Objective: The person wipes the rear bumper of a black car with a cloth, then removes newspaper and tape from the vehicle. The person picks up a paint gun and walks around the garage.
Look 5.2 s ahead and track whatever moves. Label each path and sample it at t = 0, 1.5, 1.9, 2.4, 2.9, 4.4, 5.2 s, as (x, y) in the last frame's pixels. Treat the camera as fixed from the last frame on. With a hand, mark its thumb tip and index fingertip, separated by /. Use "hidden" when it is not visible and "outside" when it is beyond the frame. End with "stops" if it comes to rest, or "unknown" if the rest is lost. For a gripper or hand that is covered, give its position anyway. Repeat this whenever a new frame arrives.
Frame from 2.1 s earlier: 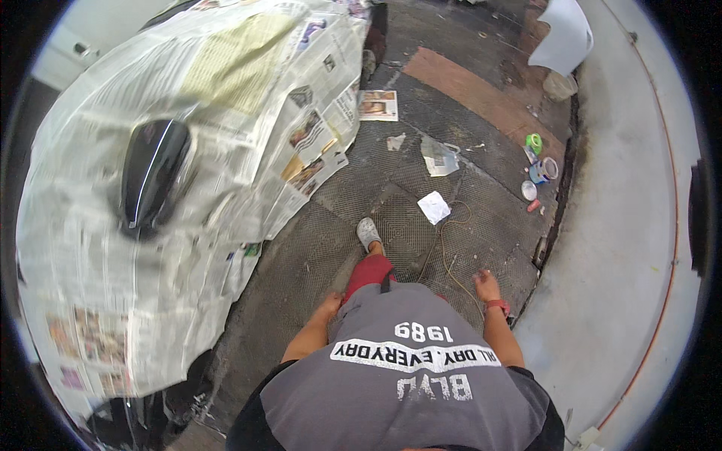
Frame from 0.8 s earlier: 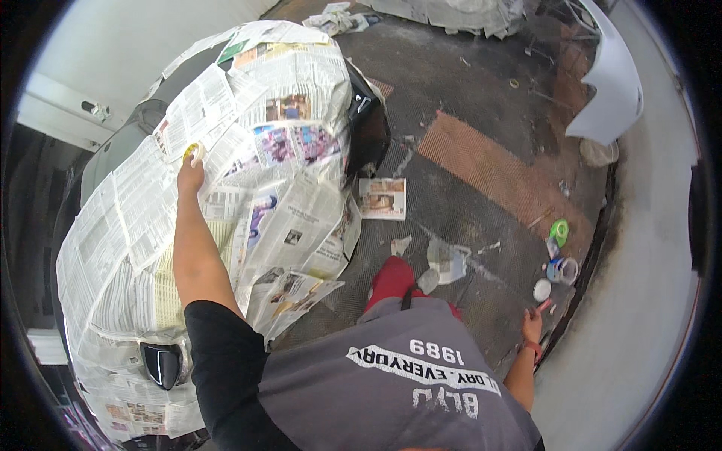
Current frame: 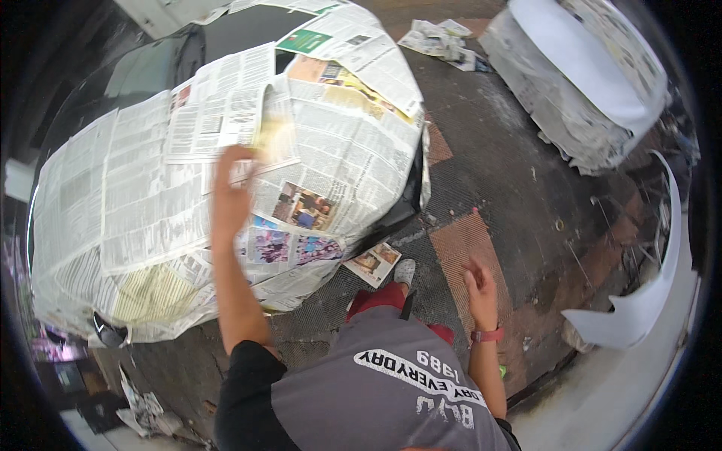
roll of masking tape: (269, 134) (525, 230) (532, 218) (557, 180) (628, 119) hidden hidden
black-and-white newspaper sheet: (223, 122) (213, 144) (196, 66) outside (614, 89) (581, 38) (600, 59)
newspaper sheet with color photos: hidden hidden hidden hidden (519, 45) (474, 120) (474, 120)
left hand: (254, 175)/(253, 158) (271, 100)/(265, 97) (176, 55)/(165, 58) outside (590, 90)/(585, 88) (517, 46)/(510, 48) (526, 89)/(518, 93)
right hand: (468, 276)/(472, 260) (538, 218)/(536, 211) (543, 204)/(540, 198) (566, 167)/(564, 159) (606, 130)/(615, 103) (598, 51)/(598, 54) (608, 65)/(611, 63)

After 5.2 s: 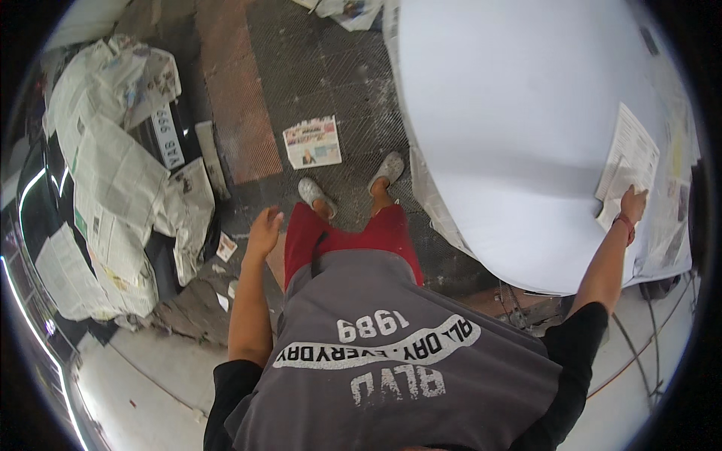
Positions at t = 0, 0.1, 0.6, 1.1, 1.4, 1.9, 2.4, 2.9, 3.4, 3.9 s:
black-and-white newspaper sheet: (628, 160) (625, 156) (612, 172) stops
newspaper sheet with color photos: (312, 142) (312, 142) (312, 142) (312, 148) (300, 157) (295, 158) (292, 158) (297, 81) (674, 108) (650, 110)
left hand: (282, 216)/(277, 210) (294, 215)/(288, 208) (319, 247)/(312, 238) (311, 244)/(302, 236) (314, 243)/(307, 237) (326, 243)/(318, 237) (322, 247)/(317, 243) (325, 238)/(318, 235) (302, 248)/(297, 248) (319, 265)/(315, 264)
right hand: (636, 182)/(647, 185) (618, 153)/(633, 155) (328, 163)/(322, 146) (330, 136)/(331, 128) (327, 148)/(333, 142) (321, 171)/(324, 154) (314, 156)/(320, 151) (381, 68)/(374, 55) unknown

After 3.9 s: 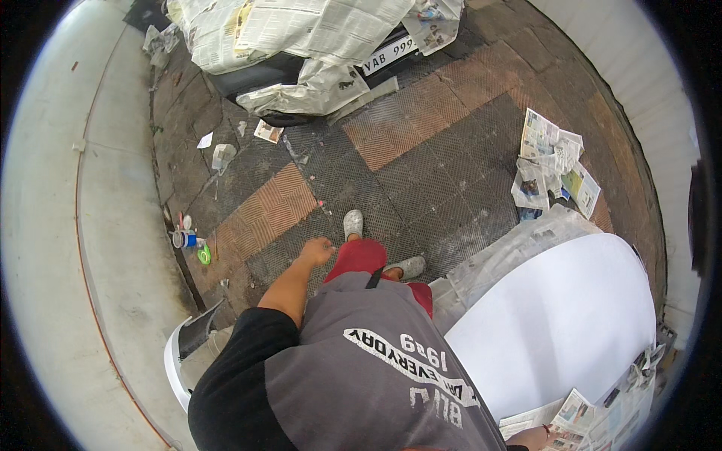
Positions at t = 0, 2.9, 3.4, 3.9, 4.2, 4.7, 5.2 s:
right hand: (576, 411)/(569, 423) (241, 171)/(253, 163) (243, 169)/(254, 164) (173, 107)/(178, 102) (174, 111)/(180, 107) (170, 115)/(177, 113) (155, 69)/(160, 67)

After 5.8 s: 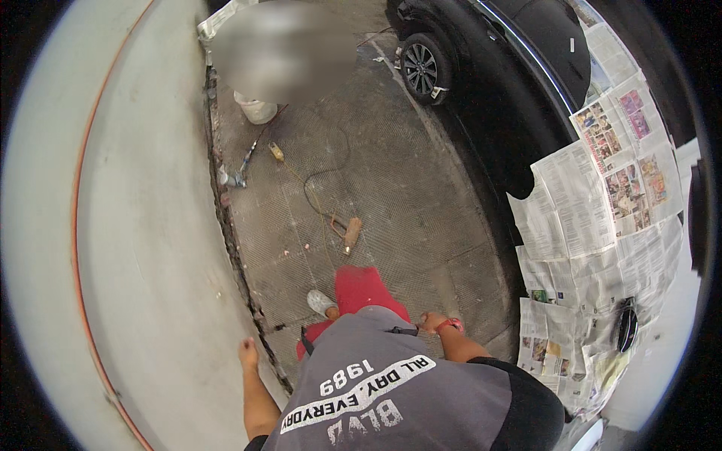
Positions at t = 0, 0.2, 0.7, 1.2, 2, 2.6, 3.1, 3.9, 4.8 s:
metal paint spray gun: (233, 177) (233, 177) (233, 177) (232, 183) (245, 123) (352, 69) (376, 20) outside outside
red air hose: (274, 120) (274, 120) (274, 120) (288, 100) (313, 67) (333, 51) (356, 29) (368, 3) outside
left hand: (250, 338)/(250, 341) (212, 257)/(212, 259) (246, 195)/(243, 199) (242, 181)/(236, 177) (259, 115)/(264, 118) (347, 60)/(350, 65) (366, 4)/(373, 9) outside outside
right hand: (415, 325)/(422, 315) (397, 282)/(407, 277) (302, 194)/(315, 193) (285, 179)/(298, 170) (273, 138)/(284, 137) (334, 75)/(347, 74) (366, 23)/(368, 22) outside outside

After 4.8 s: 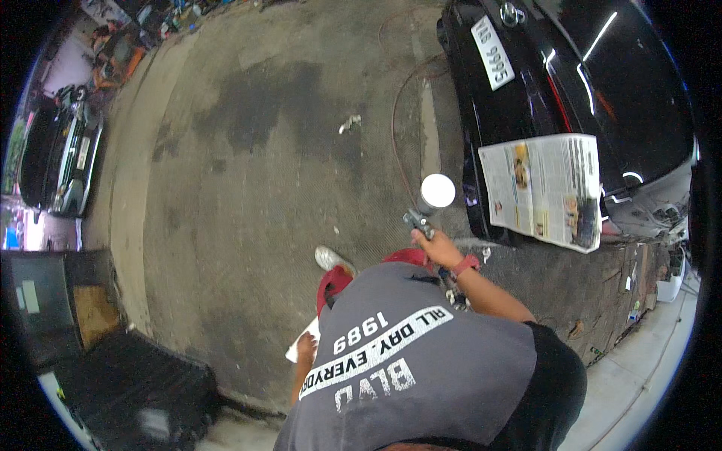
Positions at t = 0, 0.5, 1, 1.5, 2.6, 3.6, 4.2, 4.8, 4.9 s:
metal paint spray gun: (429, 204) (311, 74) (264, 5) outside outside outside outside (597, 30) (599, 31)
red air hose: (395, 141) (351, 65) (343, 22) (290, 24) outside outside (528, 20) hidden hidden
left hand: (304, 329)/(307, 330) (282, 110)/(292, 116) (259, 18)/(265, 23) outside outside outside outside (590, 24)/(591, 27) (594, 27)/(595, 30)
right hand: (413, 235)/(417, 235) (290, 90)/(303, 104) (253, 12)/(267, 20) (294, 21)/(286, 40) outside outside (527, 15)/(527, 20) (587, 20)/(592, 27) (591, 23)/(595, 29)

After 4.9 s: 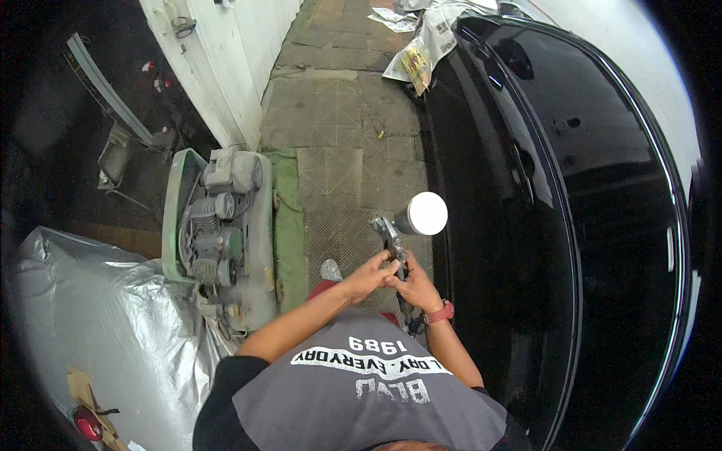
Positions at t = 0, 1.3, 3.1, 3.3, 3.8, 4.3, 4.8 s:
metal paint spray gun: (406, 224) (370, 7) outside outside outside outside outside
red air hose: hidden (368, 18) hidden hidden outside outside outside
left hand: (397, 257)/(404, 254) (282, 94)/(275, 101) outside outside outside outside outside
right hand: (385, 277)/(397, 242) (362, 9)/(365, 9) outside outside outside outside outside

